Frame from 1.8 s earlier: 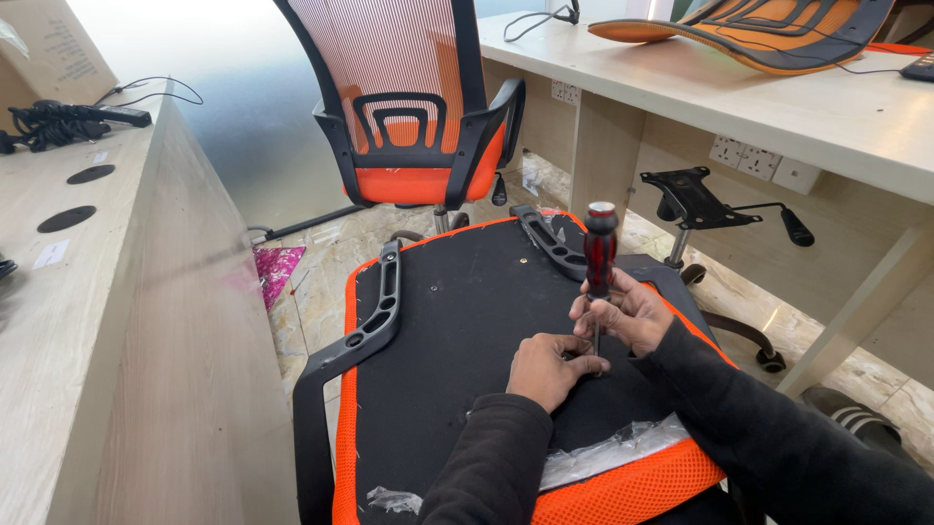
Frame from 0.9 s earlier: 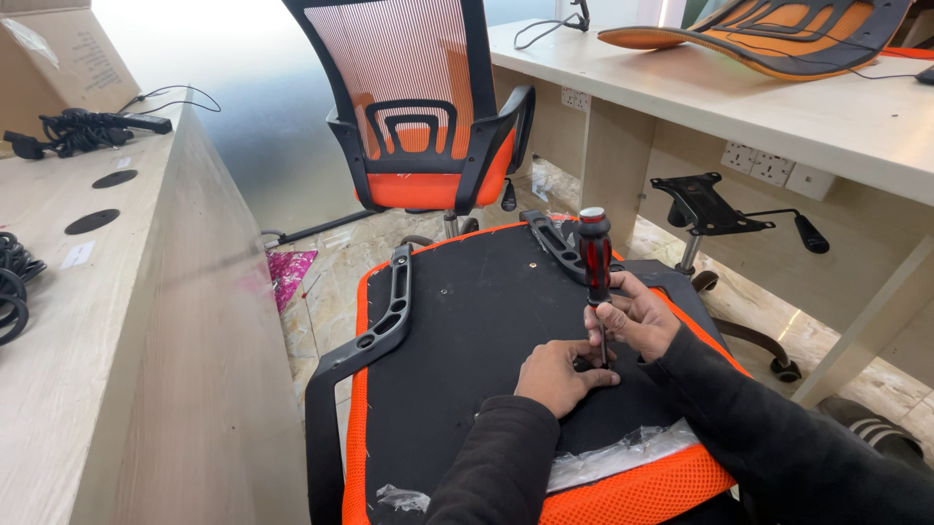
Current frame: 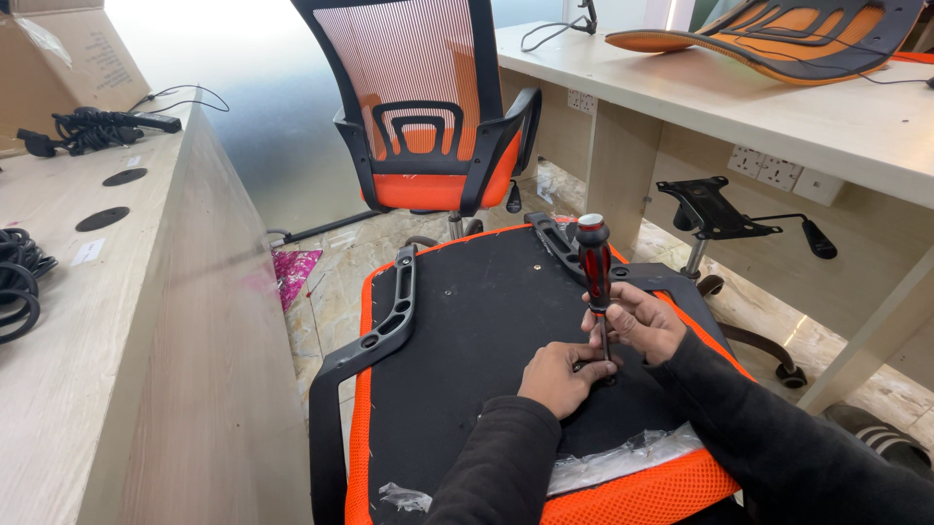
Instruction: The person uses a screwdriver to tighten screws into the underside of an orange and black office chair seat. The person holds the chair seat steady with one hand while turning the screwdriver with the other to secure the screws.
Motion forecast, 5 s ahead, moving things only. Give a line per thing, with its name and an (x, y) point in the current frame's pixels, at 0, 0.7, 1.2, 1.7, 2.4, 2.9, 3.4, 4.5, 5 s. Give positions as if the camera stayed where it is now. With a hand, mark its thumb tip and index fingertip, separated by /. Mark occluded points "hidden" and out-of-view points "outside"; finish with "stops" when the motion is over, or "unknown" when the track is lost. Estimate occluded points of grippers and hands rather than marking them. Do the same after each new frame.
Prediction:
right hand: (615, 310)/(592, 298) (617, 303)/(592, 298) (621, 303)/(601, 294) (617, 303)/(593, 296) (622, 297)/(593, 295) (615, 307)/(603, 289) (626, 295)/(594, 298) (596, 335)/(592, 327) (597, 341)/(593, 335)

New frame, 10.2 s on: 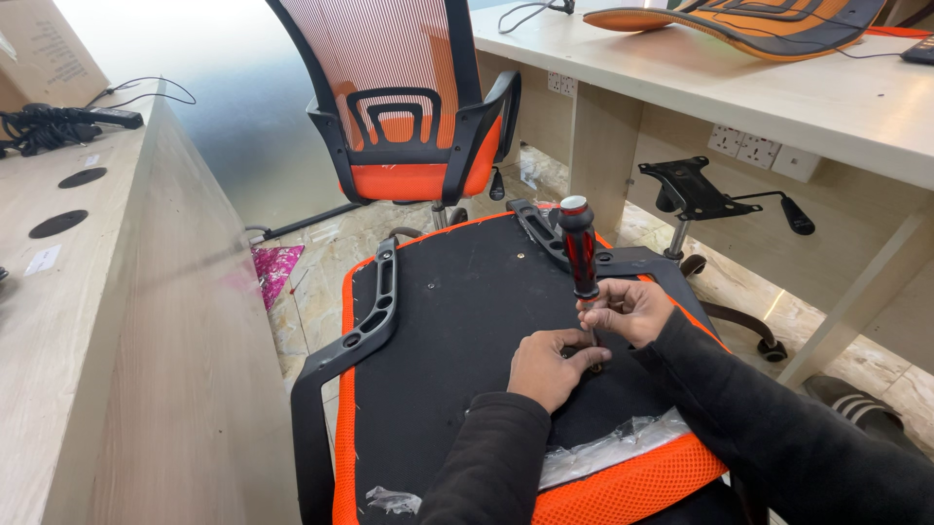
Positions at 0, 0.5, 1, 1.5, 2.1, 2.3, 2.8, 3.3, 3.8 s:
left hand: (604, 355)/(597, 352) (604, 352)/(594, 341) (602, 349)/(595, 340) (601, 348)/(599, 341) (601, 345)/(600, 339) (600, 346)/(600, 339) (599, 345)/(596, 342) (590, 340)/(592, 337) (585, 331)/(587, 330)

